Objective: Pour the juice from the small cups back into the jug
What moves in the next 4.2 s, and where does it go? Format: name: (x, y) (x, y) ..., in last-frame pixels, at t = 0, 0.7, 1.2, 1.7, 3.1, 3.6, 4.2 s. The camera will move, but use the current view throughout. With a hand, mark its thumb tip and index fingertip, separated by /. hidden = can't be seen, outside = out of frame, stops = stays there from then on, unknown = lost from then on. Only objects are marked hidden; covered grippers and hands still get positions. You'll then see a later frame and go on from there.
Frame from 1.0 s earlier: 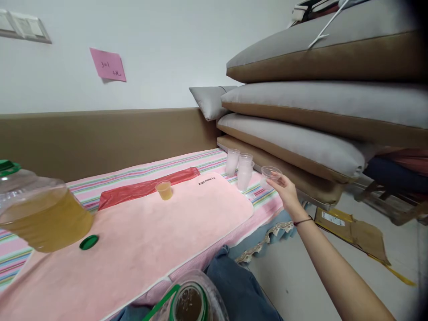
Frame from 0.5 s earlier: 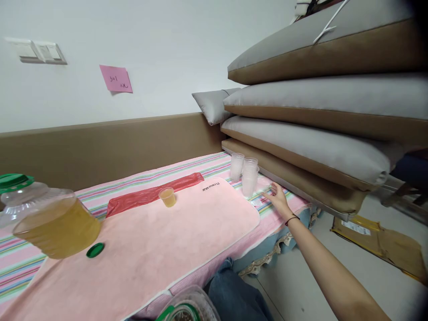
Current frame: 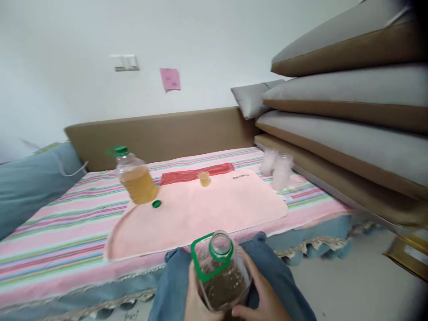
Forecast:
large clear juice jug with open mouth and green handle: (221, 276) (146, 217) (135, 216) (133, 217) (143, 208) stops
small clear plastic cup: (204, 178) (204, 178) (204, 178) hidden (149, 167) (147, 165) (149, 162)
right hand: (234, 315)/(236, 250) (134, 227)/(156, 195) (158, 204)/(169, 188) unknown

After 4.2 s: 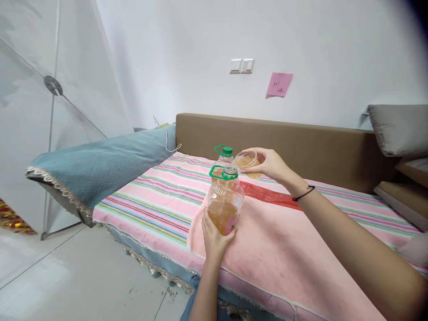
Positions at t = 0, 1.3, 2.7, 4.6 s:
small clear plastic cup: (248, 163) (244, 157) (240, 157) outside
right hand: (240, 172)/(240, 156) (239, 169)/(236, 152) (235, 163)/(224, 152) outside

